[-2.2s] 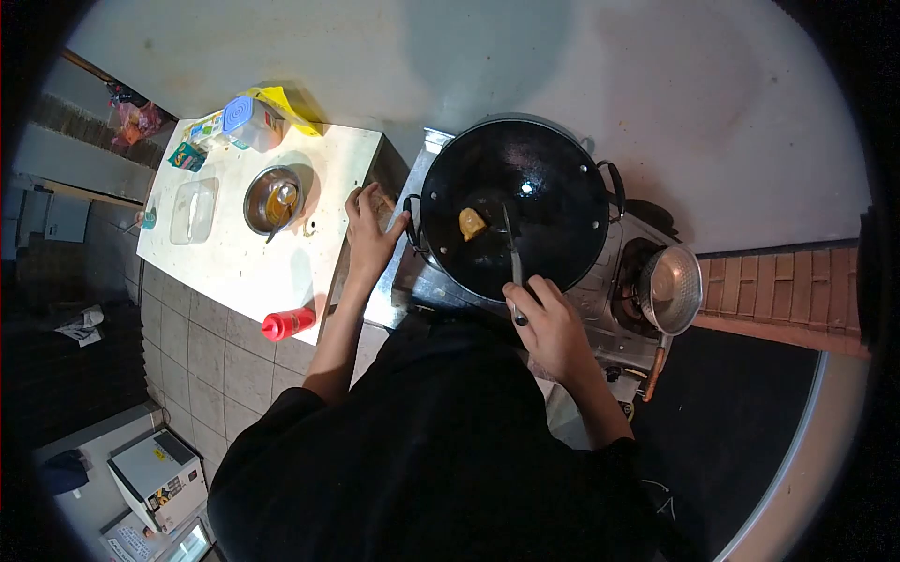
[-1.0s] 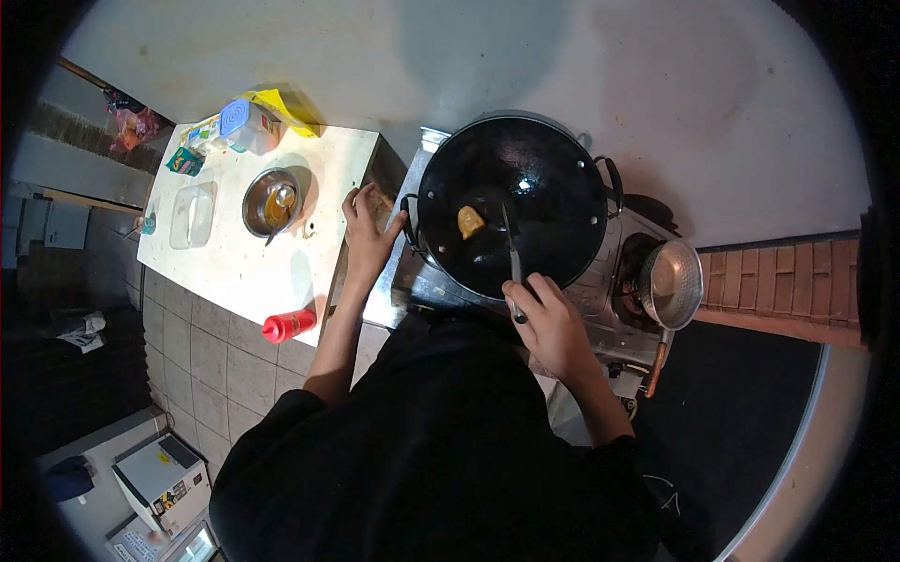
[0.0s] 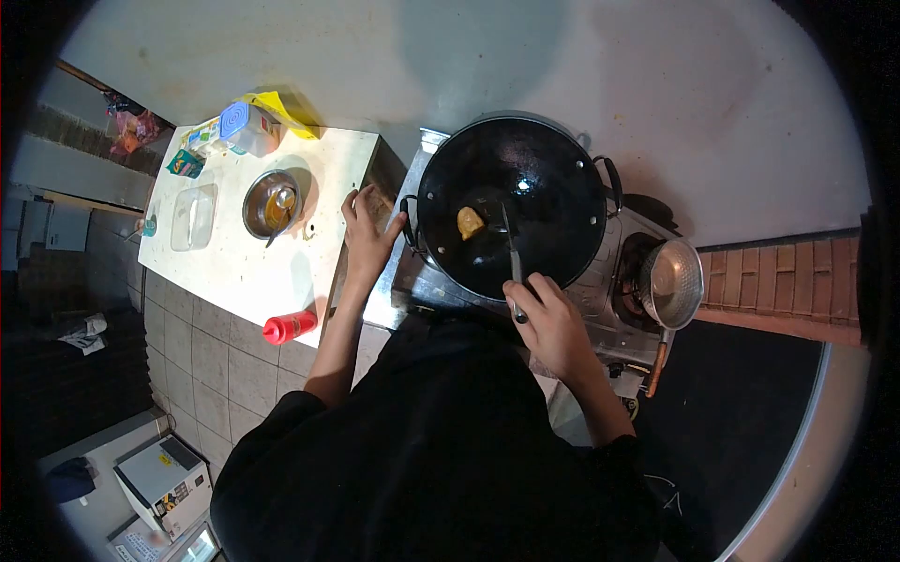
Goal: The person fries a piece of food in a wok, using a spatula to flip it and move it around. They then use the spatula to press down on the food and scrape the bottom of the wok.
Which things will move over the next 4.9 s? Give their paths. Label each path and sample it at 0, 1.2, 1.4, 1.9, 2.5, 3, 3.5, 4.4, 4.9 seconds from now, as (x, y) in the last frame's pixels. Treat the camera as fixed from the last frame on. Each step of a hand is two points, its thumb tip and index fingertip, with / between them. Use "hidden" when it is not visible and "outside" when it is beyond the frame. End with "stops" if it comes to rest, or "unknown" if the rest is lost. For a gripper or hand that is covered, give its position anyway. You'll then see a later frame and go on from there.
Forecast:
slotted metal spatula: (512, 247) (512, 248) (512, 249) (511, 250) (512, 255) (512, 255) (515, 251) (539, 248) (542, 210)
golden piece of fried food: (468, 221) (468, 221) (468, 221) (468, 221) (468, 221) (468, 221) (468, 221) (489, 212) (474, 221)
right hand: (518, 319)/(508, 285) (516, 318)/(506, 287) (517, 320)/(507, 288) (514, 320)/(505, 290) (515, 325)/(507, 295) (516, 325)/(508, 294) (520, 315)/(513, 289) (572, 228)/(570, 236) (562, 250)/(566, 244)

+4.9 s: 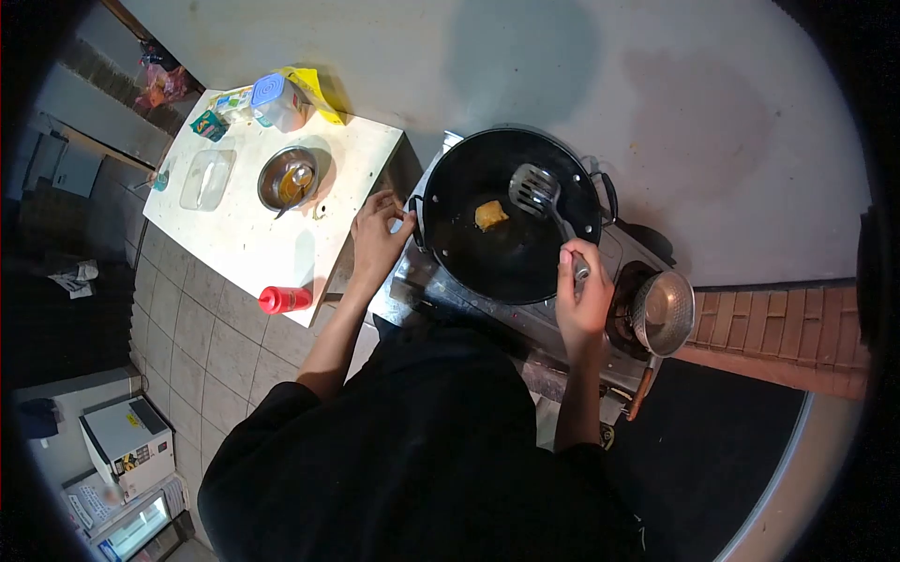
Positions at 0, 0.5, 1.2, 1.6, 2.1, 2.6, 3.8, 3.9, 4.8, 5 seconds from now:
slotted metal spatula: (554, 214) (551, 228) (532, 223) (534, 225) (537, 216) (544, 219) (555, 221) (557, 219) (555, 244) (549, 255)
golden piece of fried food: (489, 215) (489, 215) (476, 215) (467, 209) (470, 213) (485, 214) (502, 210) (490, 213) stops
left hand: (413, 216)/(404, 219) (386, 217)/(377, 216) (372, 243)/(365, 239) (366, 256)/(361, 252) (367, 262)/(361, 259) (369, 264)/(365, 262) (372, 267)/(369, 262) (371, 266)/(368, 262) (374, 256)/(370, 249) (374, 256)/(372, 249)
right hand: (567, 253)/(571, 248) (565, 256)/(567, 254) (583, 207)/(577, 214) (592, 201)/(585, 208) (584, 193)/(577, 200) (576, 209)/(573, 214) (575, 227)/(575, 226) (577, 227)/(577, 226) (580, 243)/(582, 246) (575, 239)/(580, 247)

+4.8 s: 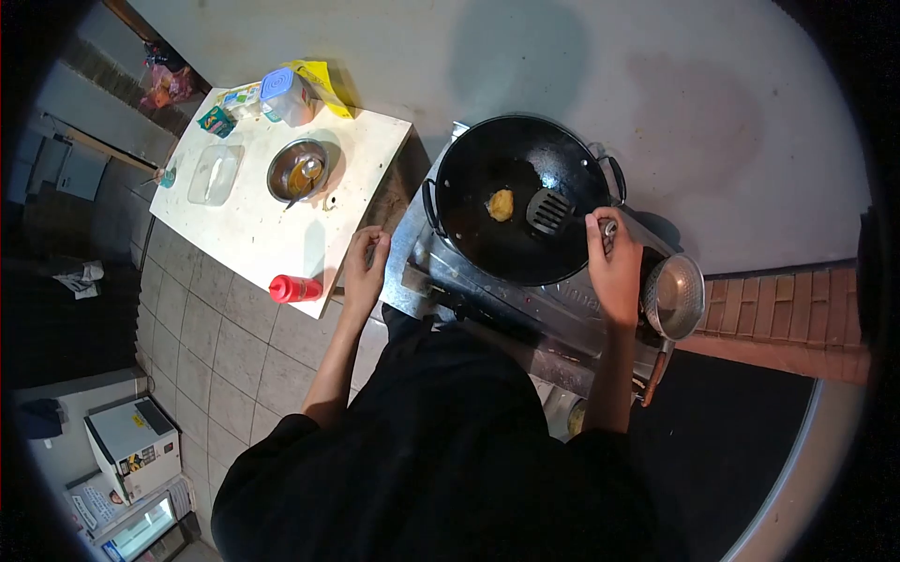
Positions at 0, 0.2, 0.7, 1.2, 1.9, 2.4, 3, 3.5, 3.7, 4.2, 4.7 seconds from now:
slotted metal spatula: (570, 219) (564, 230) (555, 223) (550, 223) (560, 226) (569, 219) (563, 214) (568, 209) (569, 188) (553, 201) (571, 194)
left hand: (387, 239)/(383, 232) (388, 239)/(386, 233) (358, 253)/(363, 254) (372, 232)/(378, 234) (425, 233)/(417, 206) (449, 240)/(439, 209) (441, 228)/(433, 206) stops
right hand: (594, 217)/(595, 220) (588, 213)/(594, 222) (598, 200)/(601, 211) (600, 192)/(601, 206) (582, 232)/(589, 244) (574, 225)/(584, 234) (570, 219)/(578, 226) (577, 209)/(582, 214) (574, 210)/(578, 211) (557, 243)/(560, 238) (577, 229)/(580, 225)

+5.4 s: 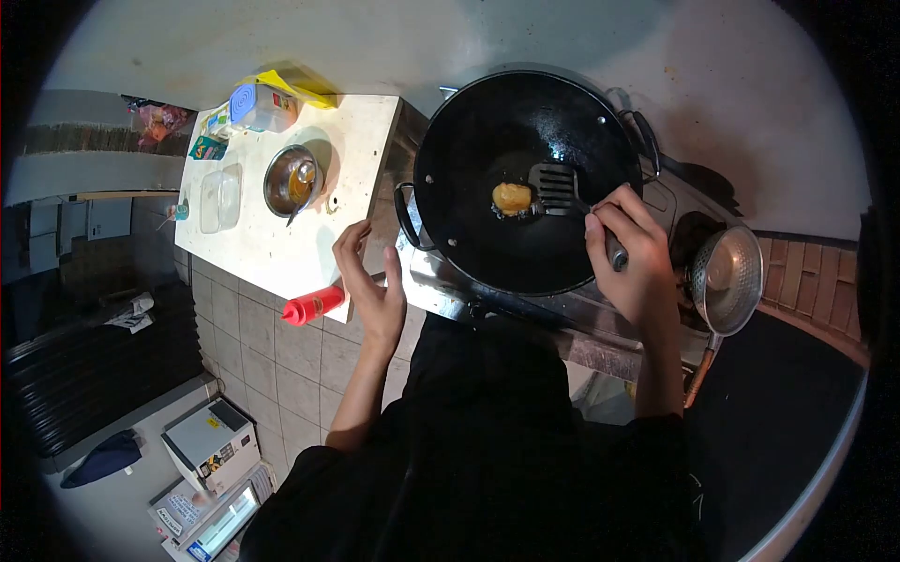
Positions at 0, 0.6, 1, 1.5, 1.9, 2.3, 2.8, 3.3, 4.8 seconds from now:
slotted metal spatula: (579, 208) (580, 212) (563, 204) (574, 196) (598, 186) (581, 191) (580, 207) (562, 230) (549, 325)
golden piece of fried food: (512, 197) (503, 191) (494, 182) (498, 176) (505, 177) stops
left hand: (395, 244)/(365, 222) (394, 251)/(374, 231) (397, 257)/(378, 235) (404, 255)/(384, 233) (404, 253)/(385, 232) (400, 253)/(381, 233) (351, 273)/(360, 274) (360, 215)/(370, 208) (398, 234)/(399, 232)
right hand: (590, 220)/(597, 221) (606, 179)/(612, 192) (617, 166)/(611, 194) (629, 163)/(622, 188) (620, 165)/(630, 175) (609, 158)/(617, 172) (598, 168)/(609, 185) (594, 212)/(599, 237) (587, 312)/(574, 326)

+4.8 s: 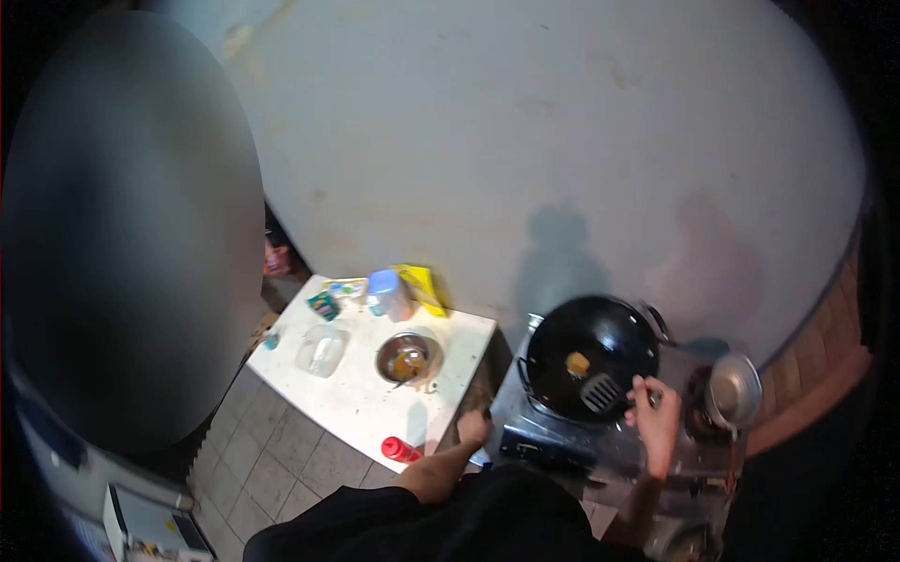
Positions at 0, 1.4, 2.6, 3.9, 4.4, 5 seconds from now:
slotted metal spatula: (620, 396) (611, 388) (621, 355) (613, 369) (604, 352) (610, 357)
left hand: (487, 414)/(485, 414) (476, 439)/(481, 442) (524, 394)/(518, 371) (531, 388)/(525, 347) (519, 385)/(513, 354) (521, 389)/(517, 367)
right hand: (639, 377)/(633, 396) (620, 371)/(624, 390) (631, 333)/(640, 350) (626, 356)/(629, 361) (616, 335)/(620, 342) (624, 327)/(627, 332)

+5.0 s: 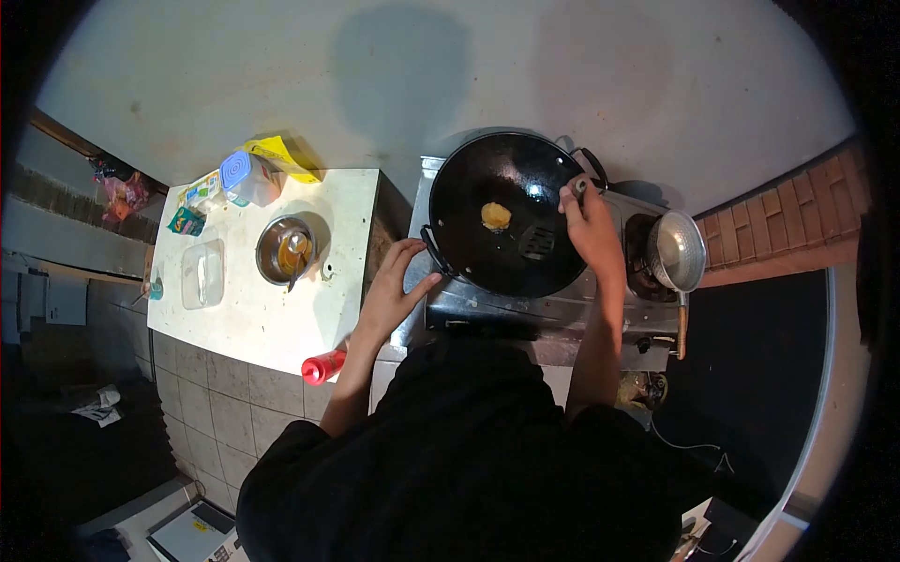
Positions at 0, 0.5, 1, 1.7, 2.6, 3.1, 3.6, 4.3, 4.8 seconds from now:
slotted metal spatula: (553, 225) (547, 217) (552, 231) (554, 231) (544, 216) (552, 230) (529, 208) (570, 208) (548, 199)
right hand: (570, 187)/(572, 192) (569, 180)/(569, 184) (572, 196)/(573, 203) (574, 196)/(575, 205) (574, 193)/(570, 209) (590, 197)/(584, 216) (554, 211)/(552, 222) (598, 200)/(592, 213) (573, 209)/(572, 218)

